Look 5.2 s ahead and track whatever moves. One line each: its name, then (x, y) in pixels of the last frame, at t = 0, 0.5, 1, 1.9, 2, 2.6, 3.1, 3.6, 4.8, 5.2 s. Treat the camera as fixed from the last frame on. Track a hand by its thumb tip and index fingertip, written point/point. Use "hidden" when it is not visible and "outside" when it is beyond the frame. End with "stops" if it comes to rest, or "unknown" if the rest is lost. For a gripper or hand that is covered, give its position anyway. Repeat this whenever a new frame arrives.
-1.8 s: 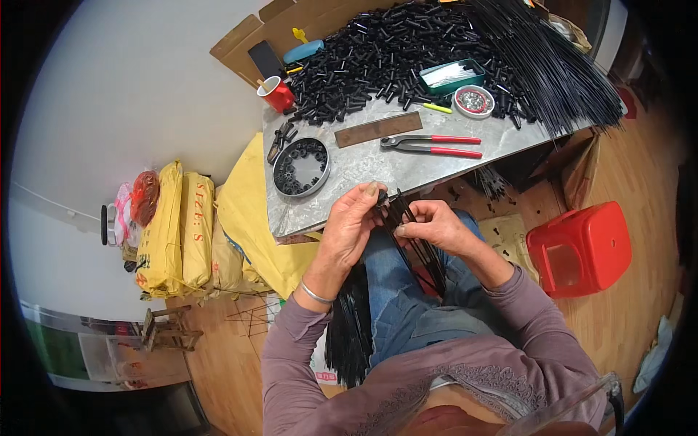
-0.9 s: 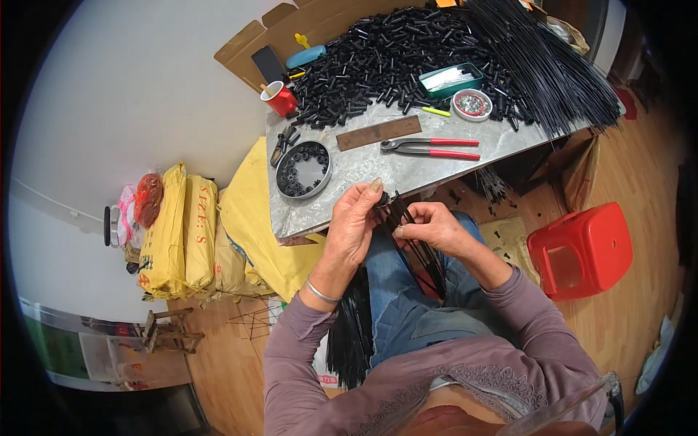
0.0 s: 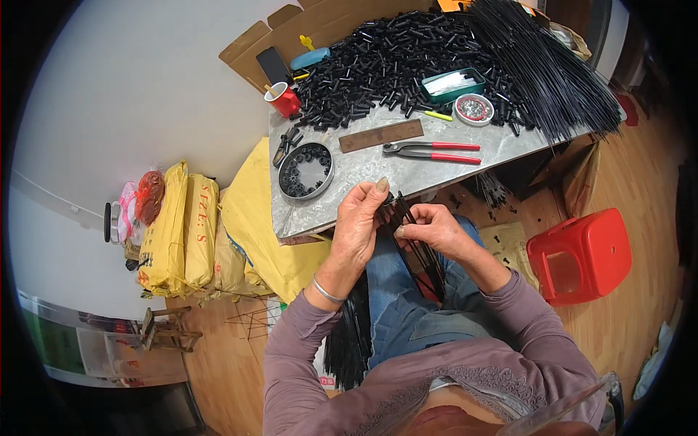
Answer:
bundle of black umbrella ribs with hub: (417, 246) (417, 243) (416, 246) (413, 252) (411, 251) (415, 261) (410, 258) (406, 265) (402, 274) (396, 273)
left hand: (379, 183)/(379, 190) (393, 197)/(394, 185) (394, 202)/(394, 188) (380, 215)/(392, 201) (378, 214)/(390, 200) (392, 236)/(411, 220) (393, 213)/(385, 203) (389, 226)/(387, 218) (353, 224)/(378, 227) (340, 224)/(380, 233)
right hand: (399, 231)/(407, 232) (402, 226)/(406, 228) (404, 224)/(410, 235) (406, 222)/(402, 231) (404, 225)/(403, 233) (402, 239)/(409, 242) (394, 229)/(406, 236) (398, 237)/(399, 245) (396, 228)/(403, 240) (439, 157)/(446, 149)

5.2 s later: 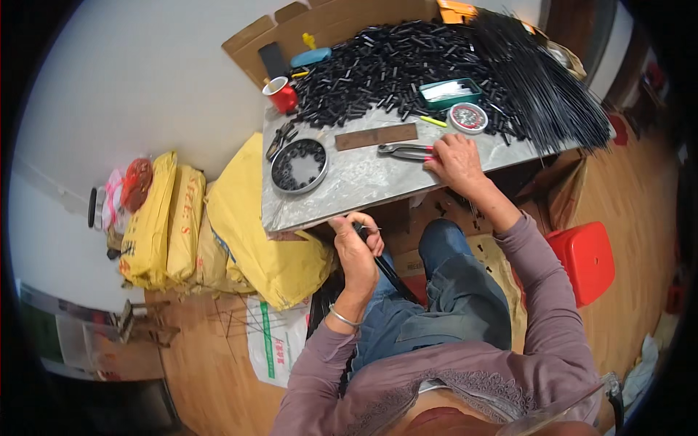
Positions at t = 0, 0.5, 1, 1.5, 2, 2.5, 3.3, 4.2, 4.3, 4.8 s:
red-handled pincers: (419, 153) (419, 202) (417, 215) (419, 218) (419, 238) (423, 259) (424, 243) (422, 275) (423, 270) (453, 112)
left hand: (334, 217)/(372, 229) (339, 211)/(377, 224) (340, 212)/(372, 221) (342, 212)/(374, 221) (340, 212)/(381, 228) (344, 217)/(382, 233) (349, 220)/(386, 239) (357, 217)/(392, 239) (350, 219)/(386, 237) (348, 217)/(382, 233)
right hand: (432, 161)/(439, 153) (440, 210)/(449, 201) (451, 214)/(451, 204) (451, 217)/(452, 209) (439, 258)/(434, 249) (446, 273)/(443, 280) (450, 267)/(443, 257) (422, 281)/(435, 307) (420, 279)/(435, 291) (468, 116)/(466, 114)

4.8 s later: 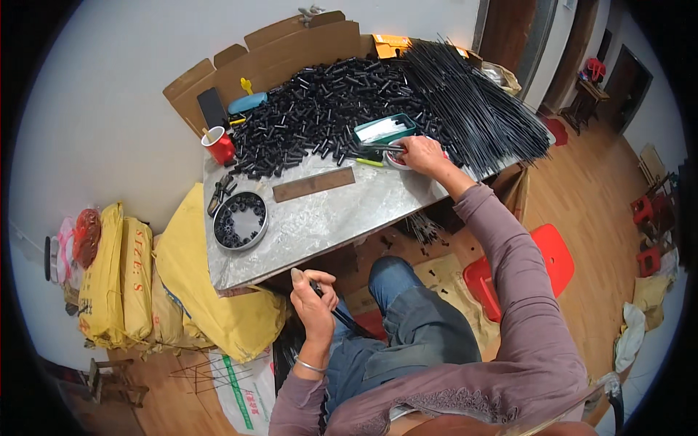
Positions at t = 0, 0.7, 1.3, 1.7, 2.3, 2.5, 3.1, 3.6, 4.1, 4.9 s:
red-handled pincers: (387, 149) (387, 148) (354, 222) (335, 257) (329, 260) (325, 274) (328, 272) (330, 271) (325, 301) (373, 320)
bundle of black umbrella ribs with hub: (342, 317) (338, 314) (335, 310) (331, 327) (331, 329) (331, 326) (335, 327) (334, 327) (324, 327) (335, 332)
left hand: (293, 272)/(329, 282) (285, 271)/(321, 280) (307, 287)/(326, 264) (303, 303)/(318, 279) (295, 302)/(312, 277) (295, 299)/(307, 276) (301, 298)/(312, 275) (301, 296)/(314, 274) (285, 293)/(315, 289) (291, 290)/(331, 303)
right hand: (403, 152)/(400, 150) (402, 154)/(405, 149) (345, 233)/(349, 246) (319, 270)/(327, 289) (317, 274)/(318, 278) (317, 287)/(319, 294) (319, 287)/(322, 296) (320, 287)/(323, 294) (321, 317)/(308, 305) (373, 339)/(385, 344)

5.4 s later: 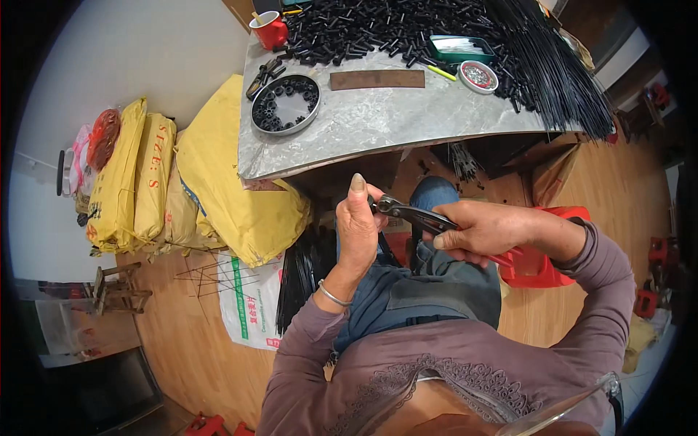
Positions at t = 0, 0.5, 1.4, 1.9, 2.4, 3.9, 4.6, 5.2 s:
red-handled pincers: (441, 226) (415, 114) (435, 103) stops
bundle of black umbrella ribs with hub: (383, 244) (282, 195) hidden hidden hidden hidden hidden hidden
bunch of loose black umbrella ribs: hidden hidden hidden hidden (541, 60) outside outside (299, 8)
left hand: (351, 178)/(384, 206) (176, 141)/(219, 138) (319, 249)/(297, 246) (311, 246)/(290, 244) (313, 234)/(303, 226) (344, 208)/(346, 206) outside outside
right hand: (436, 245)/(437, 244) (425, 134)/(430, 115) (509, 67)/(513, 64) (525, 54)/(532, 55) (522, 49)/(531, 47) outside (371, 53)/(374, 62) (340, 86)/(344, 94)

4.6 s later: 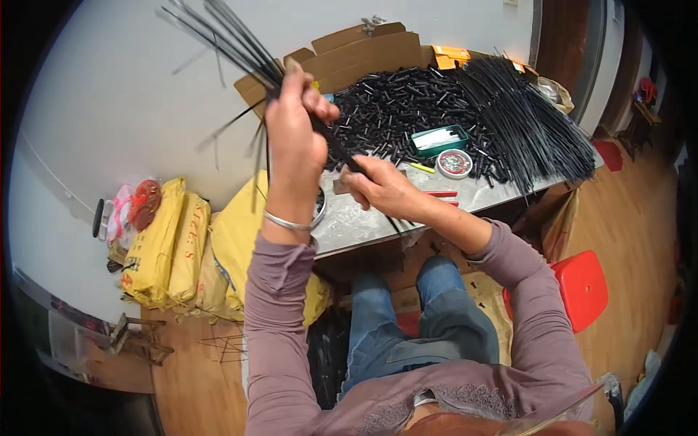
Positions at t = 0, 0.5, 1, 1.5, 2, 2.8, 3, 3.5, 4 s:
red-handled pincers: (428, 198) (428, 198) (428, 198) (410, 201) (439, 184) stops
bunch of loose black umbrella ribs: (311, 120) (299, 138) (322, 133) (329, 149) (345, 186) (367, 192) (363, 190) (371, 202) (365, 197)
left hand: (291, 64)/(308, 82) (298, 110)/(310, 113) (317, 113)/(328, 110) (339, 136)/(345, 126) (364, 198)/(377, 189) (391, 234)/(398, 227) (353, 225)/(348, 211) (362, 179)/(364, 169) (359, 178)/(363, 172)
right hand: (347, 177)/(350, 183) (334, 197)/(339, 202) (376, 199)/(373, 206) (415, 209)/(415, 195) (356, 218)/(336, 202) (352, 168)/(344, 173) (354, 186)/(344, 191) (397, 175)/(389, 165) (432, 140)/(433, 140)

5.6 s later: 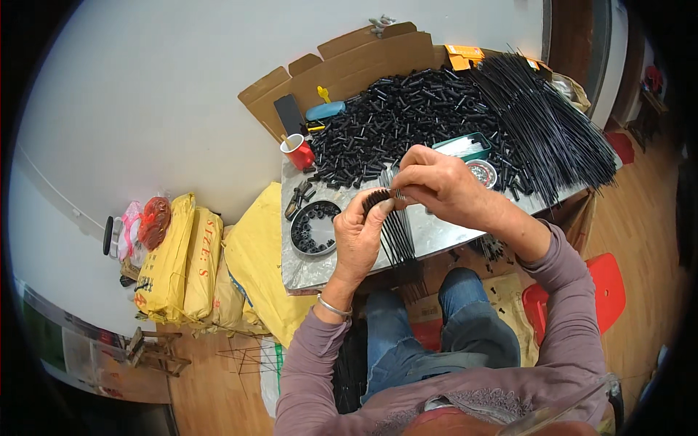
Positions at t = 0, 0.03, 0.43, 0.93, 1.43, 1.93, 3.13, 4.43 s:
bunch of loose black umbrella ribs: (397, 234) (397, 235) (400, 235) (396, 236) (395, 239) (396, 246) (399, 237) (419, 251)
thin metal wire: (395, 194) (395, 194) (409, 193) (404, 193) (401, 195) (388, 205) hidden (447, 218)
left hand: (388, 202)/(391, 193) (389, 202)/(392, 194) (401, 210)/(407, 199) (396, 210)/(401, 194) (396, 214)/(398, 200) (399, 223)/(396, 205) (420, 265)/(416, 225) (429, 285)/(412, 235)
right hand: (402, 195)/(403, 186) (404, 193)/(404, 185) (415, 191)/(414, 186) (403, 201)/(406, 187) (396, 204)/(401, 191) (390, 210)/(399, 197) (365, 157)/(360, 151) (411, 192)/(405, 186)

